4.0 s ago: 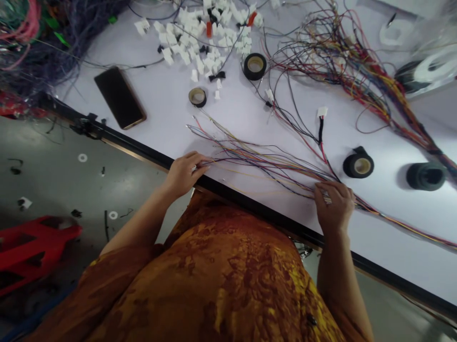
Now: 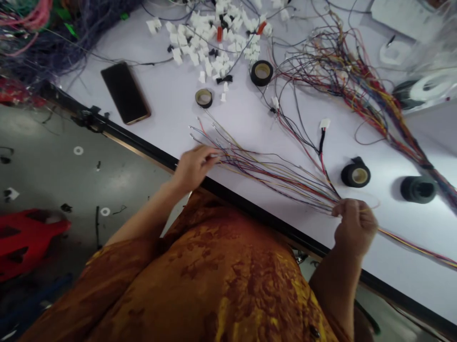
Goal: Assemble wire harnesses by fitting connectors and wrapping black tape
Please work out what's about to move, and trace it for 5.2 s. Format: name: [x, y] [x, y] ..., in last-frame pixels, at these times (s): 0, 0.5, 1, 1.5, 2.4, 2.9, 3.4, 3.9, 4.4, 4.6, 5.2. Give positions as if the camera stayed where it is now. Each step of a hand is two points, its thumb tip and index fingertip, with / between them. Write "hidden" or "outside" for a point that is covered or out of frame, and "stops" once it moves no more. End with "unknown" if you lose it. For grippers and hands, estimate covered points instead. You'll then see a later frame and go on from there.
left hand: [220, 159]/[221, 155] [212, 157]/[210, 158] [231, 182]/[243, 174] [217, 166]/[223, 164] [232, 172]/[230, 173] [239, 175]/[237, 179] [240, 173]/[236, 172] [241, 168]/[235, 163] [238, 171]/[235, 168] stops
right hand: [350, 201]/[338, 206] [337, 201]/[328, 201] [329, 196]/[323, 193] [321, 198]/[320, 196] [323, 204]/[321, 204] [321, 204]/[318, 203] [336, 206]/[330, 206] [330, 205]/[326, 210] [333, 201]/[331, 204] [332, 202]/[331, 202] [330, 194]/[329, 198]

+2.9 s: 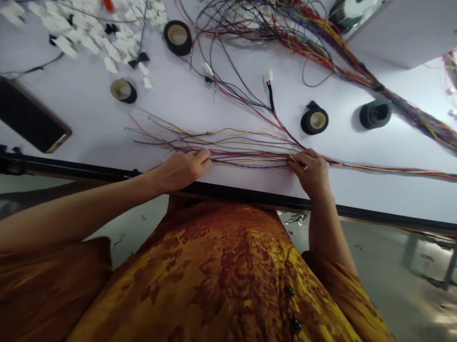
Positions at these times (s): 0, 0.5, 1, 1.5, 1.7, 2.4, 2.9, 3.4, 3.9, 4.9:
multicolored wire harness: [264, 157] [275, 155] [268, 155] [268, 152] [268, 152] [267, 151] [255, 153] [281, 159] [276, 158] [279, 144]
left hand: [198, 164]/[201, 168] [196, 161]/[194, 162] [195, 156]/[189, 153] [197, 160]/[195, 158] [198, 159]/[196, 157] [197, 160]/[194, 160] [217, 146]/[220, 136] [212, 155]/[206, 155] [205, 160]/[203, 164] [187, 93]/[193, 100]
right hand: [289, 162]/[287, 162] [301, 158]/[297, 161] [295, 160]/[294, 165] [297, 155]/[297, 158] [296, 156]/[296, 156] [290, 149]/[291, 153] [269, 153]/[272, 157] [400, 121]/[366, 129] [337, 103]/[327, 119] [201, 102]/[203, 108]

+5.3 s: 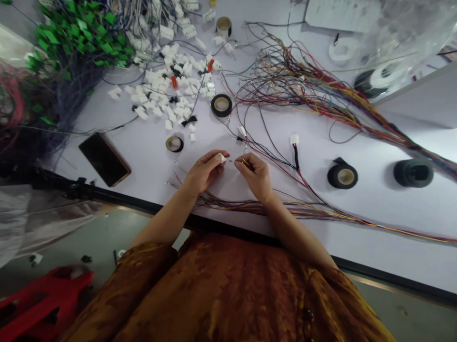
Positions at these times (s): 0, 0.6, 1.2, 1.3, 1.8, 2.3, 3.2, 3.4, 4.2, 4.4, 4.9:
small white connector: [222, 159] [226, 160] [231, 165] [230, 165] [229, 166] [229, 165] [229, 166] [229, 166] stops
left hand: [224, 155]/[224, 153] [226, 153]/[224, 163] [233, 161]/[228, 167] [233, 161]/[228, 167] [231, 164]/[230, 166] [230, 160]/[226, 167] [231, 162]/[227, 168] stops
right hand: [236, 162]/[236, 165] [235, 165]/[236, 168] [235, 167]/[237, 172] [234, 168]/[235, 172] [233, 168]/[231, 173] [236, 168]/[236, 172] [236, 169]/[236, 176] [236, 168]/[235, 175] [236, 168]/[237, 173] [235, 168]/[236, 173] [232, 170]/[231, 175]

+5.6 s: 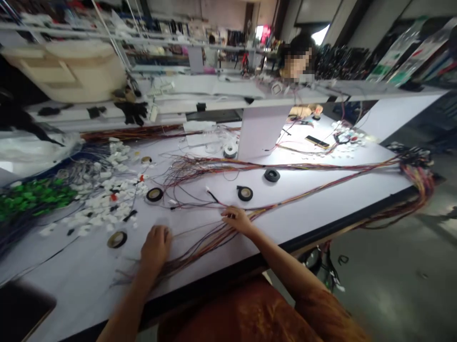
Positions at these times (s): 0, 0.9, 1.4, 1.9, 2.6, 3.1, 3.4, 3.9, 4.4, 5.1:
multicolored wire harness: [227, 231] [232, 224] [232, 224] [232, 224] [232, 224] [232, 224] [232, 224] [232, 224] [233, 221] [234, 220]
small white connector: [170, 234] [164, 235] [164, 235] [164, 235] [164, 235] [164, 235] [164, 232] [165, 226] [166, 221] [170, 221]
thin wire with white plug: hidden hidden [171, 43] [271, 218] [226, 249] [217, 198] [208, 193] [215, 201] [218, 200] [219, 202]
left hand: [168, 231]/[168, 230] [160, 211]/[160, 207] [183, 104]/[175, 76] [231, 195]/[240, 172] [234, 232]/[238, 240] [147, 185]/[151, 192] [167, 198]/[175, 201] [166, 224]/[165, 225] [166, 218]/[166, 219] [169, 220]/[170, 219]
right hand: [222, 218]/[221, 218] [154, 95]/[148, 91] [159, 42]/[159, 33] [262, 224]/[257, 214] [235, 266]/[235, 272] [275, 207]/[271, 209] [181, 206]/[176, 197] [170, 219]/[174, 222] [171, 219]/[175, 223] [172, 221]/[176, 226]

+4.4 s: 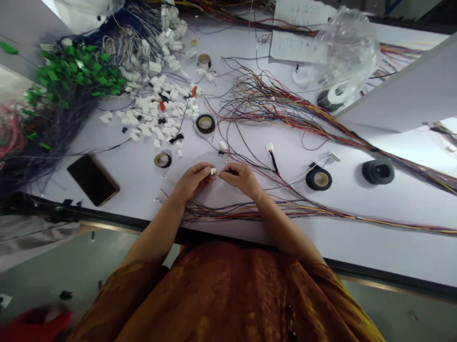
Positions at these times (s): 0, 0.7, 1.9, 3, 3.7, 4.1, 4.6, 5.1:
multicolored wire harness: [287, 210] [287, 208] [289, 209] [286, 208] [285, 211] [231, 211] [213, 210] [219, 207]
small white connector: [213, 171] [217, 172] [215, 175] [212, 175] [214, 179] [214, 180] [210, 178] [206, 176]
left hand: [214, 169]/[213, 167] [216, 171]/[216, 169] [215, 173]/[214, 173] [212, 168]/[210, 173] [217, 175]/[215, 181] [216, 175]/[216, 179] [214, 179]/[219, 177] [212, 180]/[216, 175]
right hand: [220, 173]/[222, 178] [219, 174]/[221, 181] [220, 176]/[222, 180] [220, 176]/[221, 181] [220, 182]/[227, 187] [219, 183]/[225, 187] unknown

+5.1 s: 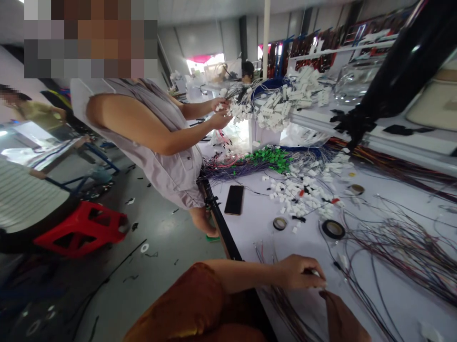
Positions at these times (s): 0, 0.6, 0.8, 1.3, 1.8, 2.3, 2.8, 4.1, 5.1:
multicolored wire harness: [293, 315] outside outside outside outside outside outside outside outside
small white connector: [319, 276] [306, 274] [308, 278] [313, 279] [323, 279] [318, 284] [319, 292] [297, 278] [325, 263]
black tape roll: outside outside outside outside [334, 331] [336, 306] [357, 340] outside outside
left hand: [331, 290]/[325, 284] [305, 270]/[311, 274] [307, 270]/[311, 277] [319, 279]/[318, 278] [327, 277]/[323, 276] [327, 284]/[321, 282] [329, 302]/[324, 294] [318, 287]/[304, 284] [337, 269]/[328, 268]
right hand: [324, 301]/[319, 296] outside outside outside [326, 331]/[331, 306] [319, 319]/[334, 314] [374, 325]/[352, 311] outside [347, 284]/[341, 284]

